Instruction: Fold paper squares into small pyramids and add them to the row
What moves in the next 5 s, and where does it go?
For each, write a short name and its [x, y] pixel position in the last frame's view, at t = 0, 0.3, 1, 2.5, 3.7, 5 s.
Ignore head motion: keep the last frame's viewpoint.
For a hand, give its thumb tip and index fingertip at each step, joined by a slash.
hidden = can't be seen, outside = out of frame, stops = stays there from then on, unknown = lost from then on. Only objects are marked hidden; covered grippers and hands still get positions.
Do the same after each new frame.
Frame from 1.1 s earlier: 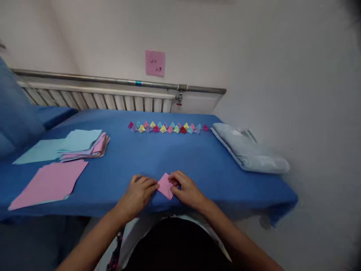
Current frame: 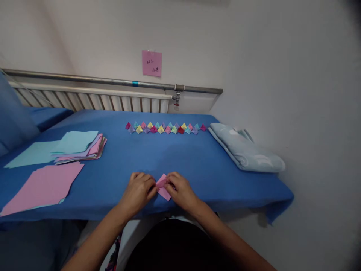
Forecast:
left hand: [158, 186]/[156, 188] [156, 183]/[155, 186] [156, 182]/[156, 183] [155, 197]/[164, 192] [159, 182]/[165, 181] [162, 180]/[159, 185]
right hand: [167, 183]/[165, 187] [168, 182]/[167, 187] [168, 182]/[168, 186] [164, 190]/[159, 186] [182, 170]/[178, 165] [166, 179]/[165, 183]

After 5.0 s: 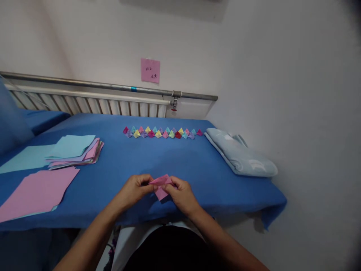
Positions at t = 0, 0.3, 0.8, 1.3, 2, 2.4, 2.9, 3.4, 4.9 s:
folded pink paper: [161, 187] [161, 182] [161, 195] [162, 192] stops
left hand: [158, 185]/[155, 190] [154, 180]/[157, 180] [155, 201]/[158, 200] [155, 197]/[158, 196] [156, 189]/[152, 194] [157, 188]/[152, 193] [157, 188]/[152, 193] [159, 190]/[162, 193] [157, 190]/[162, 188]
right hand: [163, 184]/[162, 188] [166, 183]/[160, 180] [165, 202]/[160, 195] [171, 199]/[168, 197] [171, 190]/[173, 195] [171, 191]/[174, 196] [171, 191]/[174, 196] [172, 191]/[174, 195] [163, 191]/[161, 192]

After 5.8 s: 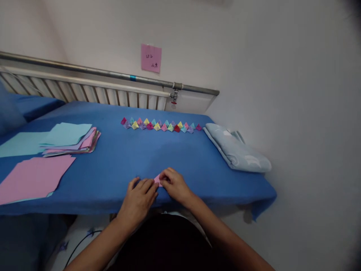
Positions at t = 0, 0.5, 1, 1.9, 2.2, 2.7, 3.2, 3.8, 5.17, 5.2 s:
folded pink paper: [159, 181] [158, 180] [162, 181] [161, 180] [160, 191] [161, 192] [159, 179] stops
left hand: [157, 192]/[161, 185] [158, 192]/[162, 184] [158, 193]/[162, 184] [161, 196]/[162, 184] [154, 199]/[160, 192] [157, 197]/[161, 194] [156, 185]/[159, 187] [156, 184]/[158, 181] [159, 184]/[158, 185] [159, 184]/[158, 185]
right hand: [163, 180]/[160, 182] [161, 191]/[156, 180] [169, 185]/[165, 174] [166, 185]/[162, 177] [165, 197]/[161, 186] [168, 195]/[159, 193] [164, 187]/[161, 178] [161, 190]/[161, 173] [160, 186]/[156, 185] [160, 186]/[156, 185]

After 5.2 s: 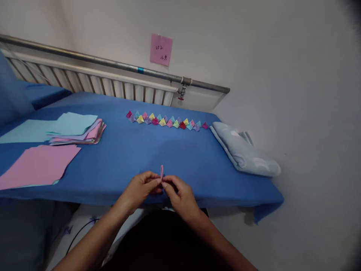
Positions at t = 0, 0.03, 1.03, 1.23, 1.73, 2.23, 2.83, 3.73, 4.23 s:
left hand: [163, 180]/[162, 181] [163, 180]/[162, 181] [163, 181]/[163, 182] [163, 181]/[163, 182] [166, 182]/[163, 182] [162, 183]/[162, 183] [161, 181]/[162, 183] [160, 177]/[163, 176] [162, 174]/[165, 172]
right hand: [164, 182]/[160, 181] [165, 182]/[160, 181] [165, 183]/[161, 180] [166, 183]/[161, 179] [168, 182]/[163, 176] [167, 184]/[161, 179] [166, 187]/[158, 181] [171, 175]/[166, 173] [174, 174]/[169, 168]

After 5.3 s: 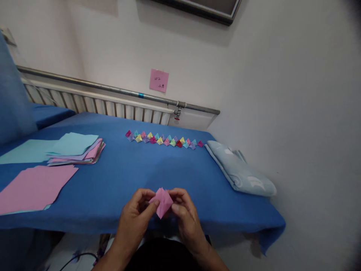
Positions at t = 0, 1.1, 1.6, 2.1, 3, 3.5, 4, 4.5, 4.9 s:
folded pink paper: [162, 202] [160, 207] [157, 204] [156, 213] [157, 212] [155, 205] stops
left hand: [159, 198]/[156, 198] [156, 194]/[154, 204] [155, 191]/[150, 202] [156, 197]/[151, 207] [158, 194]/[155, 201] [151, 189]/[157, 186] [149, 205]/[162, 199] [150, 210]/[157, 205] [152, 211]/[156, 204]
right hand: [173, 204]/[168, 195] [158, 212]/[154, 212] [157, 211]/[159, 221] [163, 204]/[162, 206] [161, 214]/[154, 211] [157, 227]/[151, 209] [165, 217]/[158, 205] [164, 212]/[159, 206] [163, 209]/[158, 205]

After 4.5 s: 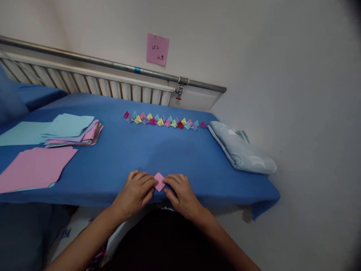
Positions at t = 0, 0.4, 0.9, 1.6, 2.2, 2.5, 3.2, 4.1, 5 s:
left hand: [152, 187]/[159, 183] [154, 187]/[158, 181] [155, 183]/[157, 182] [154, 180]/[153, 181] [153, 176]/[150, 177] [153, 176]/[150, 178] [153, 176]/[148, 178] [148, 188]/[161, 181] [158, 177]/[164, 176]
right hand: [166, 188]/[161, 183] [165, 186]/[160, 182] [165, 182]/[162, 183] [167, 178]/[165, 182] [167, 176]/[164, 177] [166, 177]/[164, 175] [169, 178]/[169, 180] [167, 183]/[161, 179] [166, 189]/[161, 181]

